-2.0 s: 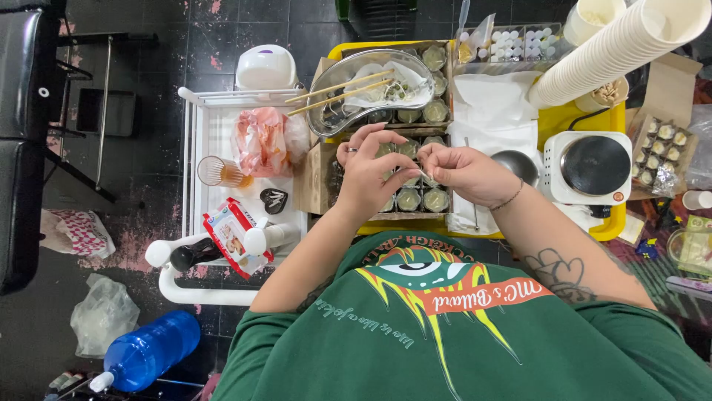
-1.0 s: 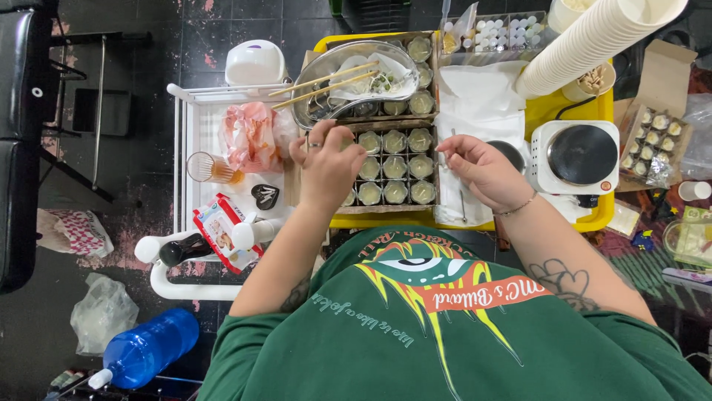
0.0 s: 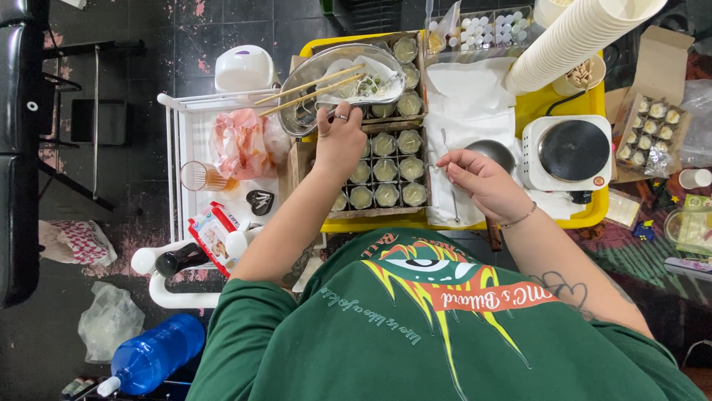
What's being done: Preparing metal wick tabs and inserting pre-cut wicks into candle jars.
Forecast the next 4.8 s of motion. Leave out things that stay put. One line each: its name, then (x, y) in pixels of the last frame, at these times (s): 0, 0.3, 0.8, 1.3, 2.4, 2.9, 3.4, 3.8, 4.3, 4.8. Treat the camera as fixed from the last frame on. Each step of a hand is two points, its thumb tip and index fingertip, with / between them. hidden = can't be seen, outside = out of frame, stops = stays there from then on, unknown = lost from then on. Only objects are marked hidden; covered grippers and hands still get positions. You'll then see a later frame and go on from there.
short white wick with metal tab: hidden hidden hidden hidden hidden (380, 105) (392, 167) (405, 196) (383, 212) (359, 192)
left hand: (350, 142)/(350, 142) (348, 145)/(350, 145) (340, 155)/(351, 146) (343, 159)/(342, 142) (349, 162)/(339, 140) (352, 156)/(342, 142) (394, 172)/(394, 165) (399, 200)/(400, 192) (381, 220)/(375, 192) (326, 211)/(319, 196)
right hand: (451, 170)/(441, 165) (452, 168)/(443, 163) (411, 114)/(411, 107) (392, 116)/(382, 111) (390, 119)/(390, 115) (387, 113)/(391, 104) (400, 172)/(403, 157) (417, 189)/(415, 180) (398, 199)/(398, 192) (367, 186)/(370, 182)

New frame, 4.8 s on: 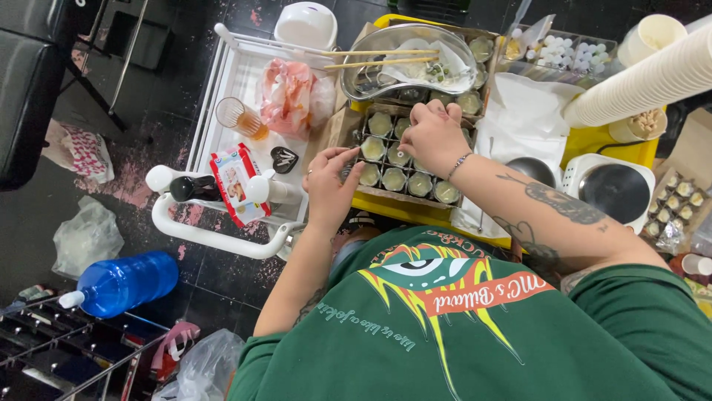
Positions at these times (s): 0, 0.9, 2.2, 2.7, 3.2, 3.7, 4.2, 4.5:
short white wick with metal tab: (400, 153) (403, 156) (428, 153) (428, 153) (428, 153) hidden hidden hidden
short white wick with metal tab: hidden hidden hidden hidden (457, 63) (458, 122) (465, 142) (466, 139)
left hand: (362, 167)/(357, 151) (366, 166)/(361, 150) (387, 140)/(385, 123) (402, 132)/(400, 112) (397, 128)/(396, 107) (450, 125)/(448, 114) (457, 141)/(453, 135) (459, 139)/(453, 133)
right hand: (403, 152)/(407, 148) (408, 162)/(410, 157) (463, 87)/(463, 80) (443, 89)/(450, 77) (461, 68)/(466, 63) (461, 129)/(453, 129) (472, 159)/(464, 153) (469, 160)/(472, 144)

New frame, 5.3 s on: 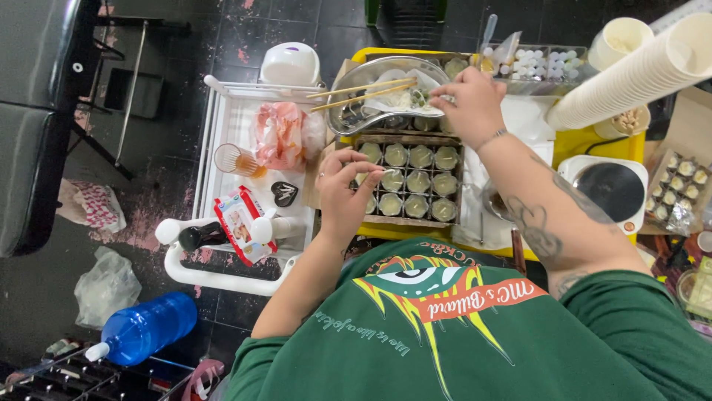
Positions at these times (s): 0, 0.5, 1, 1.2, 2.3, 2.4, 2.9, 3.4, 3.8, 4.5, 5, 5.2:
short white wick with metal tab: (386, 170) (392, 167) (404, 176) (402, 182) (404, 175) (400, 176) hidden hidden hidden hidden hidden hidden
left hand: (381, 174)/(375, 169) (385, 169)/(379, 165) (398, 179)/(394, 175) (399, 179)/(393, 176) (397, 177)/(396, 172) (393, 179)/(392, 174) (395, 189)/(393, 192) (385, 189)/(394, 193) (384, 189)/(395, 193) (369, 194)/(387, 187) stops
right hand: (430, 105)/(434, 96) (412, 167)/(416, 152) (409, 187)/(415, 177) (407, 197)/(410, 186) (415, 204)/(413, 175) (431, 190)/(431, 159) (467, 178)/(470, 160) (467, 181)/(468, 167) (465, 180)/(467, 167) (451, 97)/(452, 92) (441, 101)/(439, 99) (441, 102)/(440, 99)

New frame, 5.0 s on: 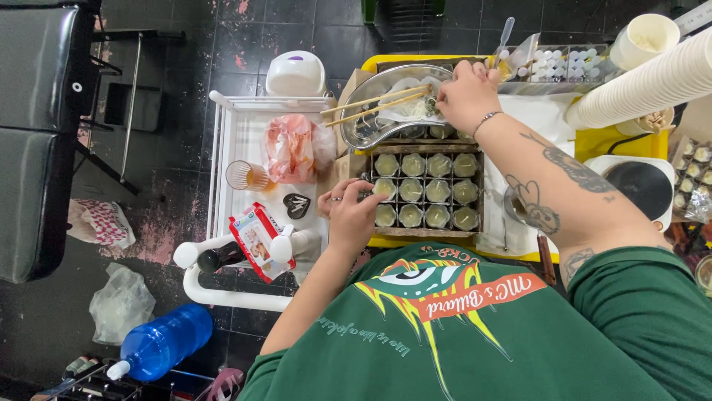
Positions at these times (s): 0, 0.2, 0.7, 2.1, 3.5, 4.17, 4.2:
short white wick with metal tab: hidden hidden hidden hidden (428, 118) (407, 112) (406, 112)
left hand: (374, 204)/(384, 199) (376, 204)/(386, 198) (377, 204)/(385, 199) (377, 205)/(386, 200) (423, 127)/(419, 121) (404, 116)/(400, 114) (403, 117)/(399, 114)
right hand: (441, 109)/(439, 106) (441, 110)/(440, 107) (439, 111)/(440, 107) (441, 106)/(439, 105) (436, 141)/(438, 135) (443, 108)/(445, 107) (443, 106)/(445, 105)

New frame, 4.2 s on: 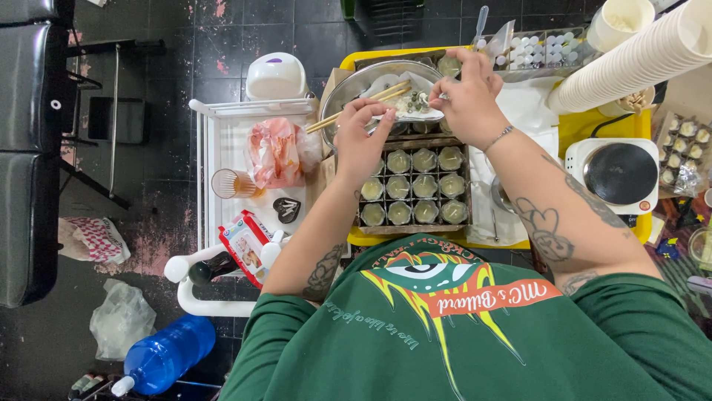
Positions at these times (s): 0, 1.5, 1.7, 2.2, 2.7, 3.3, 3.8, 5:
short white wick with metal tab: (396, 110) (397, 170) (397, 174) hidden hidden hidden hidden hidden
left hand: (393, 115)/(389, 113) (391, 169)/(388, 164) (390, 178)/(385, 173) (361, 154)/(357, 152) (356, 153)/(353, 156) (355, 153)/(354, 158) (350, 157)/(361, 152) (413, 180)/(406, 161)
right hand: (432, 104)/(434, 103) (407, 184)/(405, 175) (409, 184)/(405, 176) (437, 164)/(426, 154) (446, 170)/(438, 162) (444, 171)/(436, 162) (422, 104)/(423, 101) (421, 174)/(424, 170)

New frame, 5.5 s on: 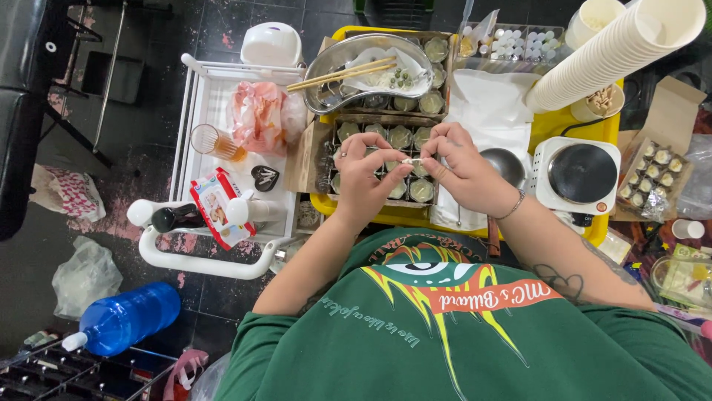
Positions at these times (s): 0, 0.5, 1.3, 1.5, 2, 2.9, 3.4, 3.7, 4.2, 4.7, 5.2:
short white wick with metal tab: (413, 160) (418, 165) (485, 143) (500, 143) (498, 147) (506, 149) (502, 146) (501, 147) (498, 152) (511, 145) (511, 144)
left hand: (408, 169)/(402, 159) (403, 168)/(412, 174) (477, 151)/(476, 147) (491, 152)/(490, 149) (489, 159)/(488, 153) (474, 155)/(475, 150) (497, 162)/(495, 142) (497, 154)/(500, 139) (493, 163)/(495, 149) (501, 153)/(499, 140) (499, 153)/(499, 139)
right hand: (425, 168)/(426, 162) (431, 167)/(432, 158) (495, 146)/(496, 142) (507, 145)/(507, 143) (507, 145)/(507, 144) (516, 147)/(517, 147) (514, 148)/(514, 147) (510, 156)/(510, 153) (506, 160)/(507, 158) (513, 162)/(527, 138) (515, 158)/(521, 143)

